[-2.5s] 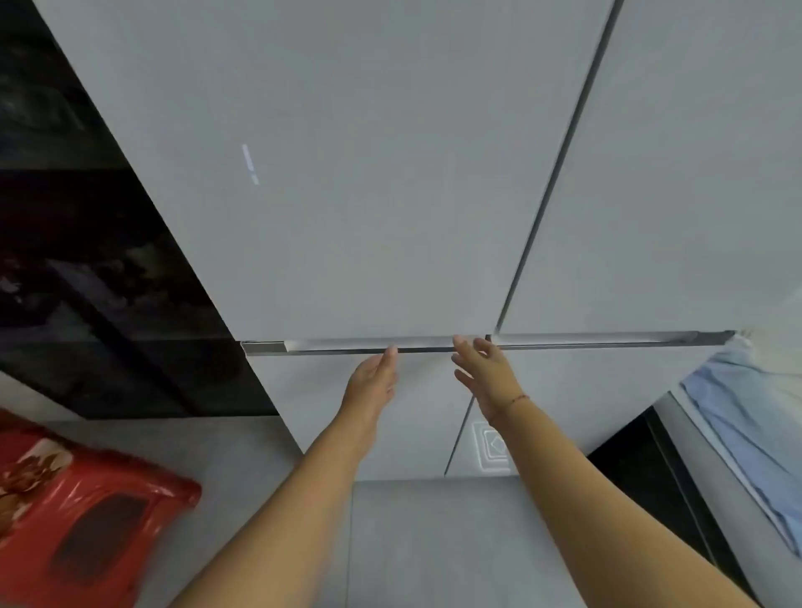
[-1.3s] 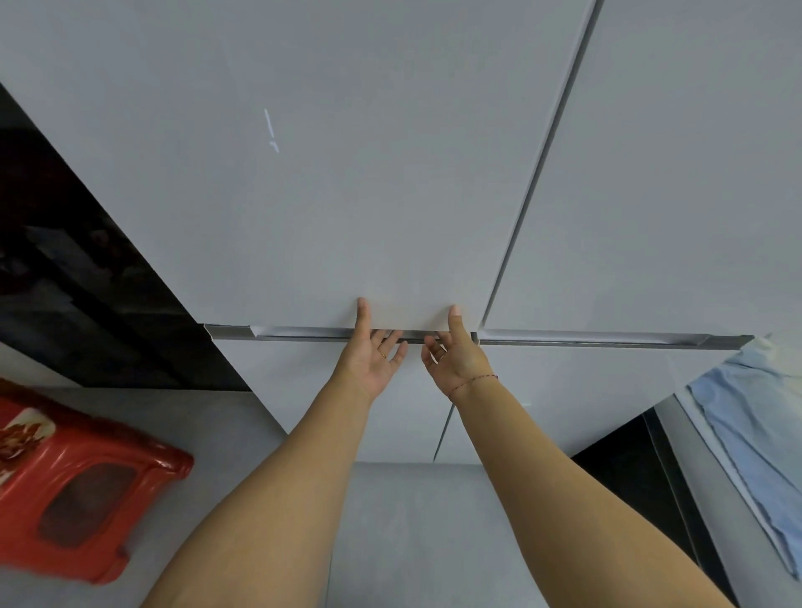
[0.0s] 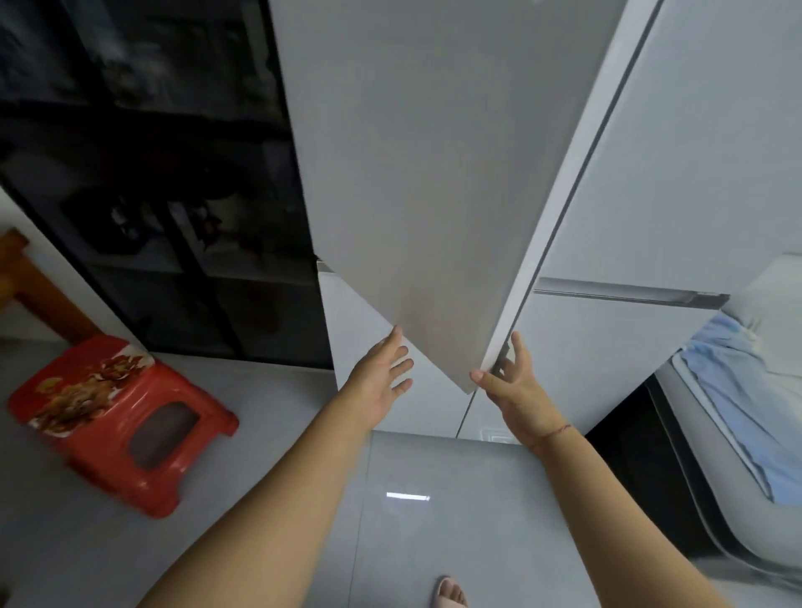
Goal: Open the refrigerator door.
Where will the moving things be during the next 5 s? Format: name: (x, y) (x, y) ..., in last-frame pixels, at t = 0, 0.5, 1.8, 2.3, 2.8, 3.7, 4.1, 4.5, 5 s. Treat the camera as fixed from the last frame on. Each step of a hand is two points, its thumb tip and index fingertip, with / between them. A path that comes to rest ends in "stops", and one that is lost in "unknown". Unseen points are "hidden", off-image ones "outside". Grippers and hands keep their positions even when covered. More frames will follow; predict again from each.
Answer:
white left refrigerator door: (432, 176) (386, 181) (154, 128) (162, 130) (332, 223) stops
white right refrigerator door: (689, 150) (689, 150) (689, 150) (689, 150) (689, 150) (689, 150) (689, 150) (698, 122) (712, 142)
left hand: (402, 327)/(401, 335) (307, 386)/(308, 350) (63, 344)/(15, 327) (43, 331)/(5, 313) (159, 391)/(157, 411) (523, 233)/(504, 243) (562, 192)/(530, 198) (579, 193)/(560, 199) (611, 236)/(579, 232)
right hand: (467, 376)/(505, 329) (355, 462)/(402, 402) (114, 454)/(134, 388) (97, 451)/(135, 373) (203, 404)/(246, 342) (590, 264)/(564, 284) (582, 251)/(559, 273) (583, 250)/(555, 262) (599, 285)/(574, 295)

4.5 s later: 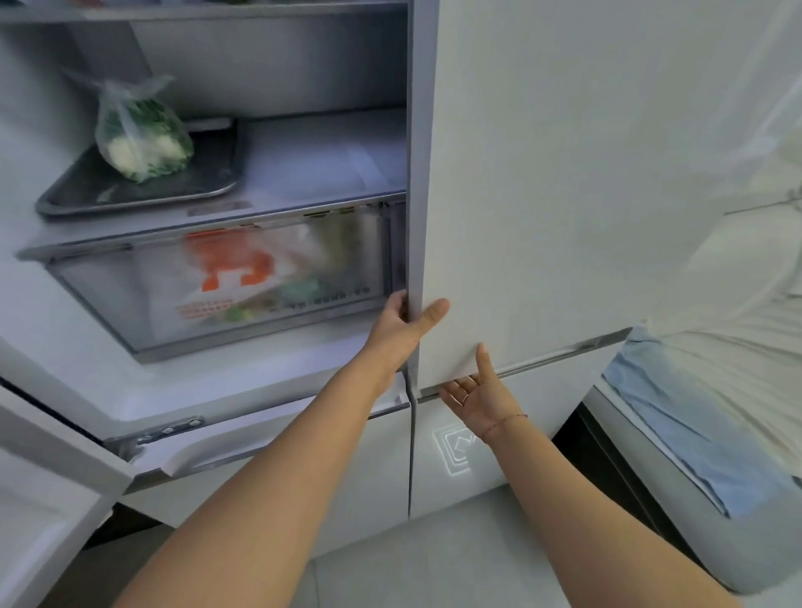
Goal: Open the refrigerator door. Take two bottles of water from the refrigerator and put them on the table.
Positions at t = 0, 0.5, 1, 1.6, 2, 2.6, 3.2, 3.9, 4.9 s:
white right refrigerator door: (564, 188) (691, 299) hidden hidden hidden outside hidden hidden hidden
left hand: (448, 300)/(427, 294) (510, 390)/(465, 358) (733, 588)/(687, 524) outside outside outside outside outside unknown
right hand: (476, 343)/(448, 359) (509, 398)/(484, 408) (755, 583)/(693, 512) outside outside outside outside outside unknown

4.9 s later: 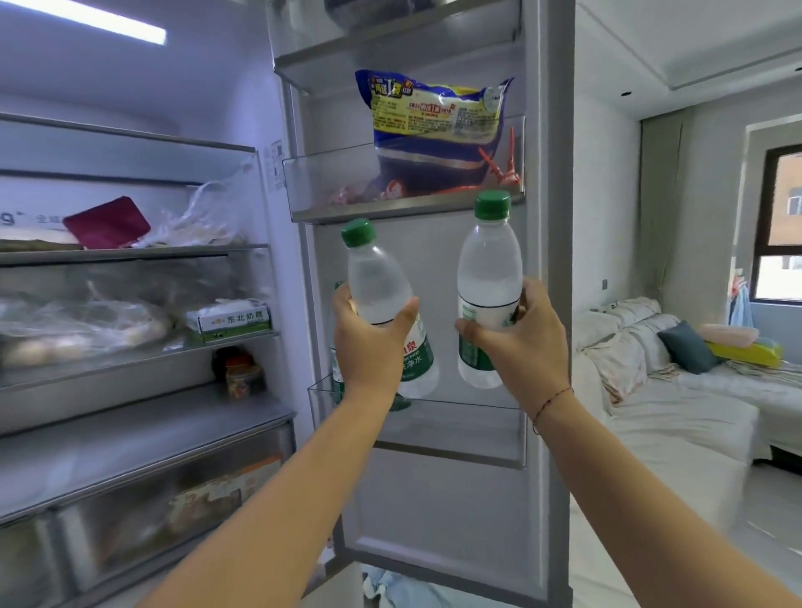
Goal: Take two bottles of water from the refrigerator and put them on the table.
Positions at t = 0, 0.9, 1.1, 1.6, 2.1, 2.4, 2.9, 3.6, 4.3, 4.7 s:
green-capped water bottle: (489, 291) outside hidden hidden hidden hidden hidden hidden hidden hidden

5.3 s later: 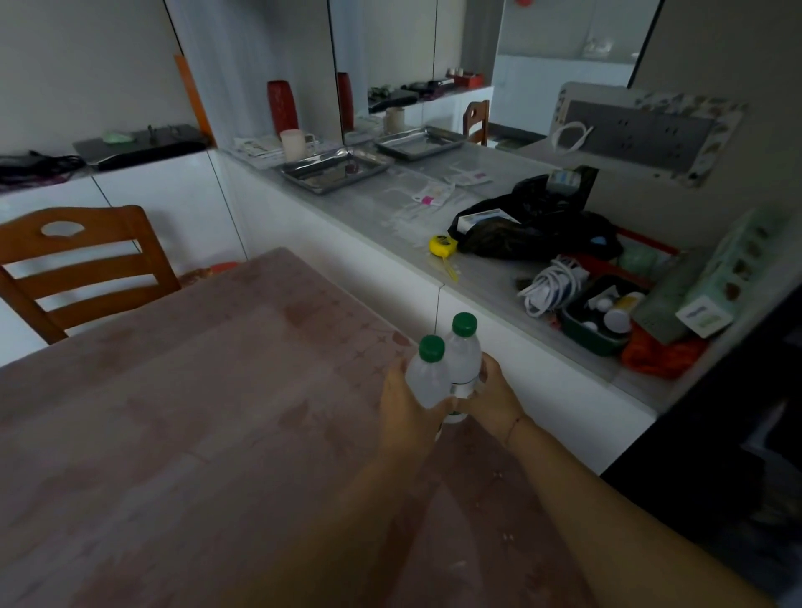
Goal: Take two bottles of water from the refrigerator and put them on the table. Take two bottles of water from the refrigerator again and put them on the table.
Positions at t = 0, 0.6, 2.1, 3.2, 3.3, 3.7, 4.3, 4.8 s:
green-capped water bottle: (429, 386) (436, 419) stops
green-capped water bottle: (461, 367) (468, 389) stops
left hand: (455, 401)/(422, 367) (558, 574)/(466, 493) unknown
right hand: (445, 394)/(454, 363) (572, 557)/(617, 460) unknown

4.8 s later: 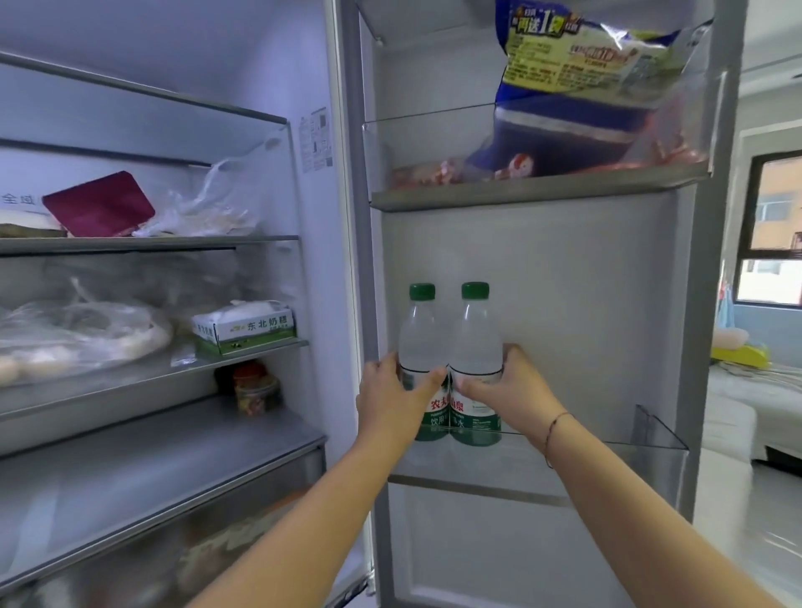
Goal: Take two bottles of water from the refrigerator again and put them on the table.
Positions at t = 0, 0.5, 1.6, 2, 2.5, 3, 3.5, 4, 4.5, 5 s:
green-capped water bottle: (424, 370) (424, 372) (195, 460) hidden hidden hidden hidden hidden hidden hidden
green-capped water bottle: (476, 372) (477, 374) (326, 419) outside hidden hidden hidden hidden hidden hidden
left hand: (442, 364)/(418, 354) (452, 388)/(406, 351) (252, 503)/(150, 437) unknown
right hand: (452, 381)/(475, 360) (447, 398)/(473, 355) (279, 476)/(330, 388) unknown

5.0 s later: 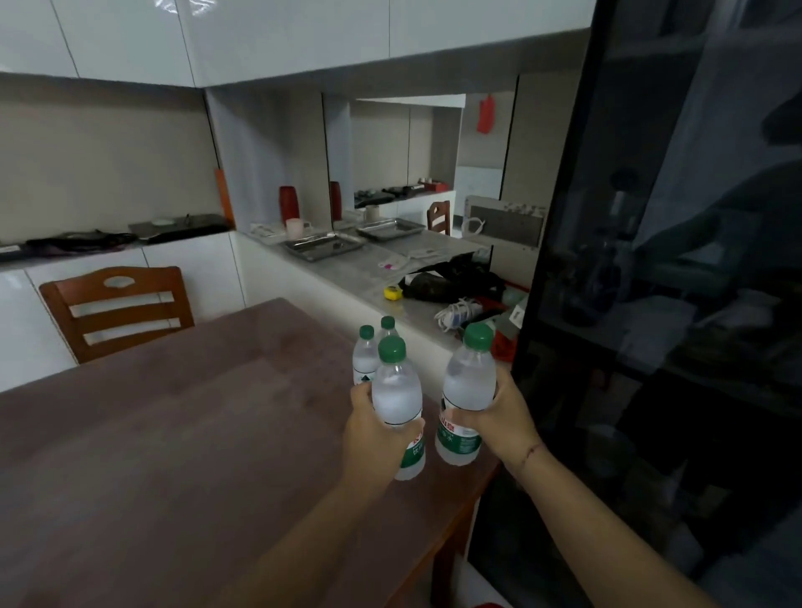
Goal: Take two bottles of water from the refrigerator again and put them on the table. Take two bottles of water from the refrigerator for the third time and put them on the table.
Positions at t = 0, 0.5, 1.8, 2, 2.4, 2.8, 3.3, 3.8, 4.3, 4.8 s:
green-capped water bottle: (399, 407) (390, 378) (392, 384) (392, 384) (392, 384) (392, 384) (392, 384) (392, 384) hidden hidden
green-capped water bottle: (466, 395) (433, 372) (413, 370) (413, 370) (413, 370) (413, 370) (413, 370) (413, 370) hidden hidden
left hand: (423, 420)/(384, 388) (405, 371)/(376, 353) (405, 385)/(376, 374) (415, 388)/(386, 376) (447, 438)/(415, 408) (486, 499)/(447, 445) outside unknown
right hand: (439, 416)/(466, 370) (414, 374)/(432, 348) (405, 382)/(424, 358) (419, 387)/(449, 362) (460, 412)/(493, 380) (510, 477)/(561, 435) outside unknown

